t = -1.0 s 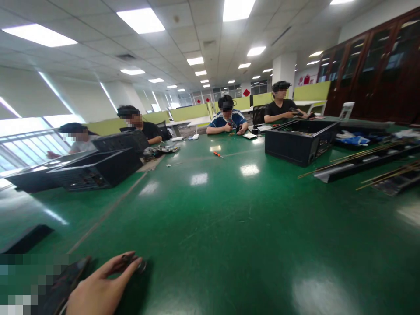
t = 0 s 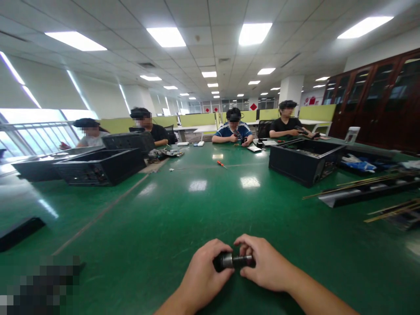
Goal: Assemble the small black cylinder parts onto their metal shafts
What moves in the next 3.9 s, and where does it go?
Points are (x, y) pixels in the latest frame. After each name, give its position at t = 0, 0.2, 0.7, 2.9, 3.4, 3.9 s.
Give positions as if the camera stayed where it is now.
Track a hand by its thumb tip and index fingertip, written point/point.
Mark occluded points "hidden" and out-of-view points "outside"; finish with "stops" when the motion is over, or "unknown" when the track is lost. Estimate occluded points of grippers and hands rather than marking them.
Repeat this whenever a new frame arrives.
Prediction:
metal shaft with round base: (229, 261) (229, 261) (228, 257) (211, 236) (214, 242) (215, 237)
left hand: (227, 270)/(233, 259) (227, 268)/(234, 258) (228, 267)/(234, 256) (217, 238)/(214, 232) (220, 244)/(217, 236) (218, 242)/(218, 231)
right hand: (246, 274)/(235, 251) (244, 273)/(236, 259) (238, 267)/(233, 262) unknown

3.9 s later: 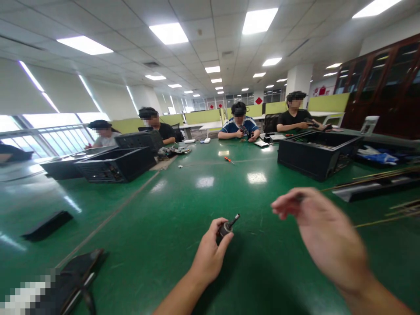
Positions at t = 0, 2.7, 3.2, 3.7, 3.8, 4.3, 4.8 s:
metal shaft with round base: (226, 228) (141, 258) (141, 258) (181, 250) (187, 249) (236, 245) (240, 248)
right hand: (294, 204)/(279, 196) (250, 267)/(239, 229) (252, 266)/(241, 229) (251, 267)/(241, 229) (251, 267)/(241, 228) (253, 264)/(244, 241) (252, 255)/(248, 252)

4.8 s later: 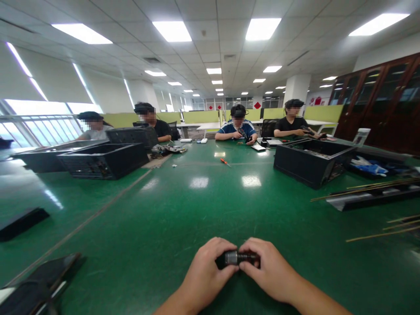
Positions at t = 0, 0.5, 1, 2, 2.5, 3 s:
metal shaft with round base: (232, 257) (232, 256) (231, 255) (230, 253) (228, 251) (226, 249)
left hand: (236, 266)/(239, 256) (236, 266)/(238, 254) (234, 265)/(236, 252) (232, 262)/(235, 248) (230, 260)/(233, 246) (228, 258)/(231, 243)
right hand: (245, 266)/(240, 262) (242, 262)/(239, 262) (243, 261)/(239, 260) (245, 257)/(241, 258) (247, 256)/(242, 256) (248, 253)/(242, 252)

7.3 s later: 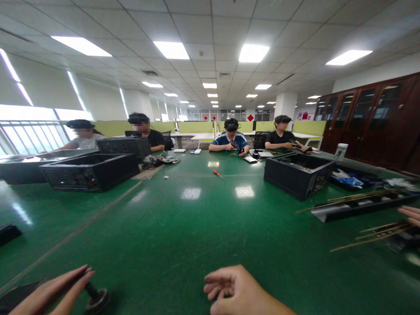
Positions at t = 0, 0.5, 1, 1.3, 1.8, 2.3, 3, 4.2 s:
metal shaft with round base: (98, 299) (98, 299) (108, 289) (183, 258) (211, 266) (212, 266) (216, 270) (212, 266)
right hand: outside/(205, 282) outside/(205, 295) (216, 313)/(209, 284) (234, 271)/(226, 250) (232, 282)/(225, 258) (231, 277)/(226, 271) (229, 276)/(226, 275) (234, 271)/(232, 270)

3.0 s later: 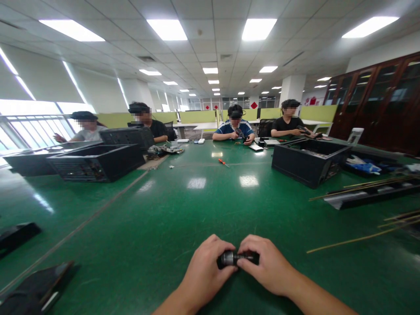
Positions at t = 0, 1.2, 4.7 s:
metal shaft with round base: (229, 258) (224, 254) (109, 260)
right hand: (241, 262)/(238, 261) (246, 257)/(243, 257) (238, 262)/(230, 253)

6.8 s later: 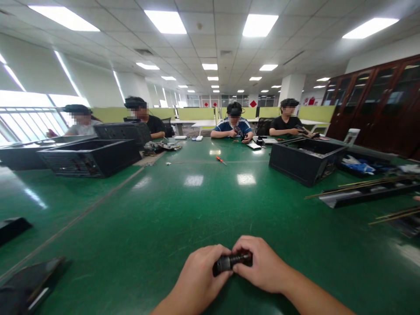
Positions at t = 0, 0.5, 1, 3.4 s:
metal shaft with round base: (225, 262) (222, 261) (220, 259) (72, 301)
small black cylinder part: (247, 258) (248, 257) (249, 257) (237, 268)
left hand: (227, 273)/(232, 262) (223, 271)/(229, 258) (219, 269)/(226, 255) (221, 312)/(226, 269)
right hand: (238, 270)/(234, 261) (236, 265)/(233, 261) (237, 265)/(235, 260) (239, 284)/(232, 272)

